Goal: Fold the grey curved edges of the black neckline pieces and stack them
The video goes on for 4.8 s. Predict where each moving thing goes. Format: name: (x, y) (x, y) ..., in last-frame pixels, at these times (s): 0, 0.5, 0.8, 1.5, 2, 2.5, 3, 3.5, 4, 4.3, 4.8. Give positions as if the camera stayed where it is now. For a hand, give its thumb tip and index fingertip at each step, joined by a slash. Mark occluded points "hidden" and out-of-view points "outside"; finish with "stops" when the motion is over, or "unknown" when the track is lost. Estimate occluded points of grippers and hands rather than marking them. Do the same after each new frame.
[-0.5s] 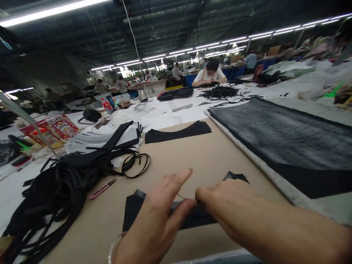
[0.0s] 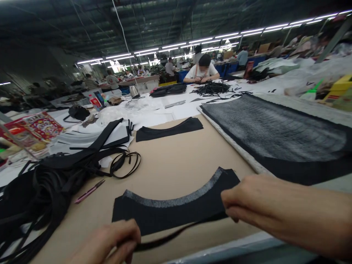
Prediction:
thin black fabric strip: (179, 232) (193, 244) (185, 207) (181, 204) (181, 203) (183, 203) (183, 202) (184, 202) (185, 202) (184, 202) (192, 201)
right hand: (230, 209)/(236, 222) (214, 235)/(215, 248) (201, 206)/(206, 214) (192, 196)/(196, 203) (191, 195)/(196, 203) (193, 195)/(197, 203) (196, 194)/(197, 203) (196, 193)/(198, 202) (195, 195)/(198, 197) (195, 196)/(199, 193) (209, 190)/(214, 188)

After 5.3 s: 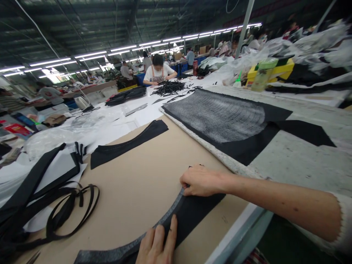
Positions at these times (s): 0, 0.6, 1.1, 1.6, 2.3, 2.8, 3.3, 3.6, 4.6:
thin black fabric strip: (166, 224) (170, 219) (173, 213) (170, 219) (148, 239) (146, 242) (144, 244) (145, 242) (150, 235)
left hand: (162, 237)/(173, 216) (170, 227)/(180, 206) unknown
right hand: (186, 193)/(189, 192) (187, 190)/(185, 176) (195, 173)/(187, 168) (191, 173)/(188, 170) (183, 197)/(176, 197) (167, 240)/(148, 250) (167, 239)/(144, 249) (168, 238)/(144, 249) outside

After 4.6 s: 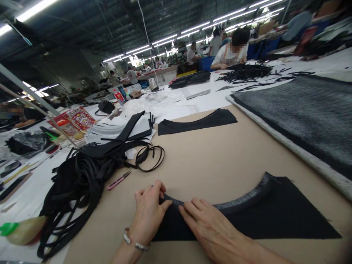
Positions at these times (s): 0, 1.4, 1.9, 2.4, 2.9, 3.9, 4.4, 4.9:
black neckline piece with grey curved edge: (215, 221) (215, 221) (215, 221) (208, 224) (206, 222) (203, 221) (202, 221) (198, 219)
left hand: (166, 199)/(165, 193) (152, 192)/(153, 190) (147, 207)/(160, 195) (150, 194)/(157, 182) (154, 193)/(159, 195) (150, 200)/(164, 195) (138, 208)/(155, 198) (138, 209)/(154, 197)
right hand: (195, 224)/(179, 211) (188, 223)/(178, 211) (184, 222)/(175, 211) (167, 203)/(163, 196) (167, 198)/(162, 198) (166, 205)/(161, 200) (167, 203)/(159, 196) (162, 199)/(153, 197)

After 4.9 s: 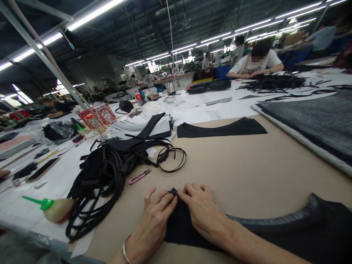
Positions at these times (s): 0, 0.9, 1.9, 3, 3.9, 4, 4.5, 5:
black neckline piece with grey curved edge: (239, 232) (239, 235) (243, 237) (242, 234) (258, 242) (257, 241) (258, 241) (253, 240)
left hand: (165, 209)/(181, 199) (167, 208)/(181, 199) (164, 214)/(180, 201) (164, 214)/(179, 201) (194, 211)/(205, 206) (199, 211)/(209, 210) (199, 208)/(210, 218) (196, 207)/(210, 216)
right hand: (189, 203)/(179, 200) (188, 201)/(175, 194) (189, 196)/(174, 191) (187, 203)/(176, 199) (217, 221)/(208, 207) (222, 221)/(213, 212) (226, 221)/(218, 219) (225, 221)/(212, 217)

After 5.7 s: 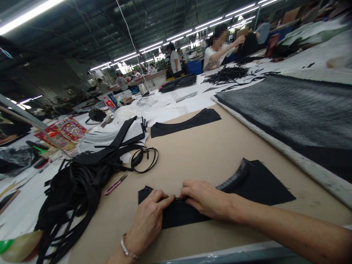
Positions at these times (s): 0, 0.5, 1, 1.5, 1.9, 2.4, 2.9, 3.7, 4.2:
black neckline piece with grey curved edge: (203, 205) (205, 205) (205, 208) (204, 209) (206, 210) (209, 209) (209, 209) (209, 210) (205, 215)
left hand: (161, 205)/(178, 195) (162, 211)/(181, 197) (170, 209)/(187, 197) (177, 217)/(190, 201) (179, 216)/(194, 199) (187, 210)/(199, 196) (197, 204)/(209, 195) (201, 216)/(212, 199) (189, 213)/(201, 200)
right hand: (189, 200)/(184, 204) (196, 200)/(192, 206) (199, 200)/(197, 206) (200, 201)/(200, 207) (207, 201)/(203, 205) (212, 201)/(209, 202) (217, 199)/(213, 199) (220, 199)/(215, 205) (218, 205)/(214, 209)

